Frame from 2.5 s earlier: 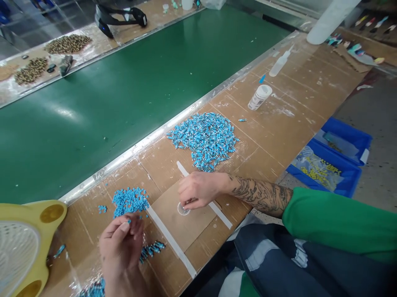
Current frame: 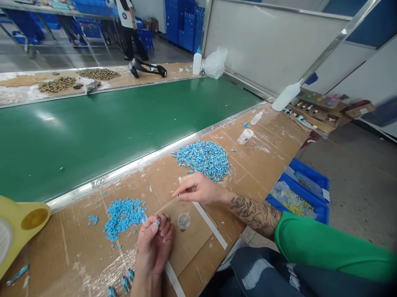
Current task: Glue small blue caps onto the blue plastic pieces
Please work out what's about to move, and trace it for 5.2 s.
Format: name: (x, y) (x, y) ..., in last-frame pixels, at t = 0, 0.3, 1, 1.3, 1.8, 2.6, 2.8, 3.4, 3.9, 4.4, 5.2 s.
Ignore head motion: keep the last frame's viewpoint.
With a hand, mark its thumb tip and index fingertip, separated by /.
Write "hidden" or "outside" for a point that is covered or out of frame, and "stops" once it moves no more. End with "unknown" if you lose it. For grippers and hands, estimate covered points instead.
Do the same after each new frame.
small blue cap: (158, 223) (158, 224) (162, 223) (164, 220) (166, 226) (161, 228) (153, 242) hidden hidden hidden hidden
blue plastic piece: (178, 196) (165, 221) (165, 222) (166, 220) (168, 225) (164, 227) (159, 240) hidden hidden hidden hidden
left hand: (157, 224)/(158, 228) (158, 225)/(159, 226) (161, 224)/(162, 225) (161, 222)/(161, 223) (162, 228)/(162, 229) (157, 233)/(155, 232) (123, 259)/(117, 256) outside outside (133, 230)/(133, 230) (138, 232)/(137, 237)
right hand: (178, 199)/(174, 197) (172, 225)/(166, 223) (171, 223)/(166, 224) (172, 220)/(166, 221) (177, 226)/(171, 230) (173, 231)/(165, 232) (163, 245)/(157, 239) outside (168, 220)/(169, 221) (187, 191)/(186, 193) (188, 194)/(187, 197)

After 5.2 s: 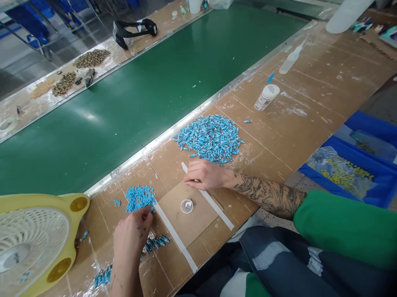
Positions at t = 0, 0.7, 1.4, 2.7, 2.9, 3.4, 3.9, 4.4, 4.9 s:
thin wooden toothpick: (188, 205) (188, 205) (189, 203) (165, 214) (166, 213) (188, 204) stops
left hand: (150, 214)/(152, 216) (147, 215)/(149, 215) (146, 217)/(148, 217) (161, 218)/(163, 220) (162, 217)/(164, 219) (161, 215)/(162, 217) (157, 215)/(160, 215) stops
right hand: (187, 183)/(187, 184) (187, 184)/(187, 186) (190, 201)/(189, 197) (162, 214)/(168, 214) (163, 213)/(168, 213) (186, 185)/(192, 181) (187, 163)/(185, 165) (191, 161)/(190, 163) (174, 185)/(173, 185)

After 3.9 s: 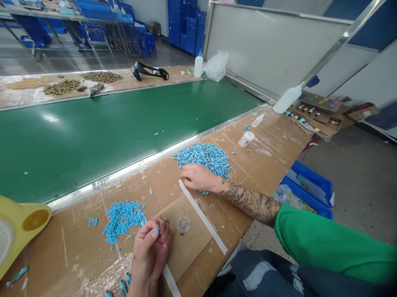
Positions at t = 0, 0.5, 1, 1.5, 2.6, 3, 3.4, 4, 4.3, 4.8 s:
small blue cap: (157, 229) (156, 228) (155, 226) (158, 225) (161, 228) (163, 230) (144, 257) hidden hidden hidden
blue plastic piece: hidden hidden (174, 199) (161, 224) (162, 227) (165, 229) (149, 251) outside hidden hidden
left hand: (158, 229)/(158, 230) (156, 228)/(155, 231) (156, 228)/(156, 228) (158, 228)/(158, 228) (160, 232)/(158, 230) (160, 239)/(154, 229) (147, 263)/(143, 254) outside (116, 272)/(112, 266) (138, 230)/(138, 232)
right hand: (186, 179)/(183, 181) (191, 178)/(189, 180) (177, 197)/(175, 198) (166, 223)/(160, 223) (167, 227)/(162, 226) (170, 231)/(165, 229) (170, 241)/(162, 235) (189, 206)/(185, 207) (188, 209)/(184, 210) (188, 210)/(185, 212)

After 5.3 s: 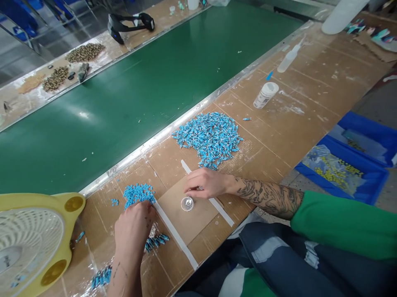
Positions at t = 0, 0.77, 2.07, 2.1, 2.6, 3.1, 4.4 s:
thin wooden toothpick: (189, 201) (187, 202) (155, 222) (155, 222) (175, 191) (192, 187) (187, 198)
small blue cap: hidden (144, 215) (163, 234) (163, 234) hidden hidden hidden
left hand: (150, 209)/(149, 218) (144, 218)/(143, 219) (153, 225)/(156, 225) (153, 224)/(156, 225) (145, 223)/(147, 219) (155, 229)/(152, 226) (154, 226)/(152, 228)
right hand: (187, 194)/(187, 195) (187, 204)/(191, 201) (150, 225)/(162, 217) (150, 225)/(162, 217) (176, 191)/(183, 188) (196, 186)/(200, 184) (187, 193)/(192, 192)

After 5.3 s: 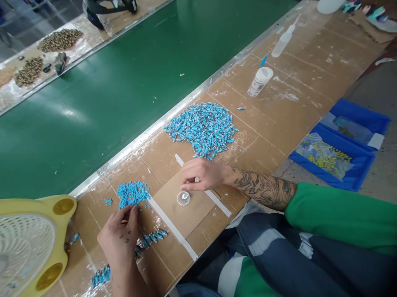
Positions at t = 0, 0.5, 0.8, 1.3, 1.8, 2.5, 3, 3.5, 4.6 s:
thin wooden toothpick: (182, 194) (182, 194) (183, 194) (183, 194) (183, 194) (182, 197) (157, 208) (155, 214) (185, 198)
small blue cap: hidden hidden hidden hidden hidden (139, 218) (151, 216) (154, 215) (149, 215)
left hand: (136, 208)/(136, 209) (136, 208)/(135, 208) (137, 206)/(138, 207) (139, 206)/(136, 213) (130, 212)/(126, 212) (138, 221)/(143, 219) (149, 216)/(153, 217) (153, 216)/(156, 216) (146, 217)/(151, 218)
right hand: (182, 189)/(188, 188) (181, 189)/(187, 188) (181, 189)/(187, 189) (182, 189)/(187, 188) (182, 189)/(187, 188) (179, 198)/(186, 193) (156, 206)/(167, 201) (151, 215)/(161, 210) (177, 141)/(181, 140)

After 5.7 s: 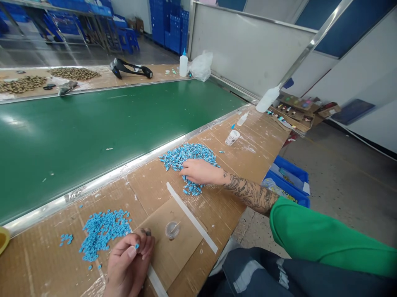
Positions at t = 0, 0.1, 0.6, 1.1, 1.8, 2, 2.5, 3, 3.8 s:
blue plastic piece: hidden hidden (158, 215) (142, 243) (146, 244) (145, 242) (147, 237) (146, 237) (146, 240)
left hand: (135, 247)/(137, 250) (135, 247)/(137, 250) (135, 247)/(139, 249) (136, 248)/(139, 249) (142, 245)/(144, 250) (140, 244)/(144, 247) (138, 243)/(142, 243) (139, 244)/(141, 244) (140, 246)/(140, 249)
right hand: (188, 176)/(184, 178) (186, 178)/(186, 180) (158, 220)/(155, 215) (149, 243)/(145, 243) (154, 242)/(150, 245) (152, 241)/(149, 243) (152, 237)/(149, 235) (151, 237)/(148, 237) (149, 242)/(148, 241)

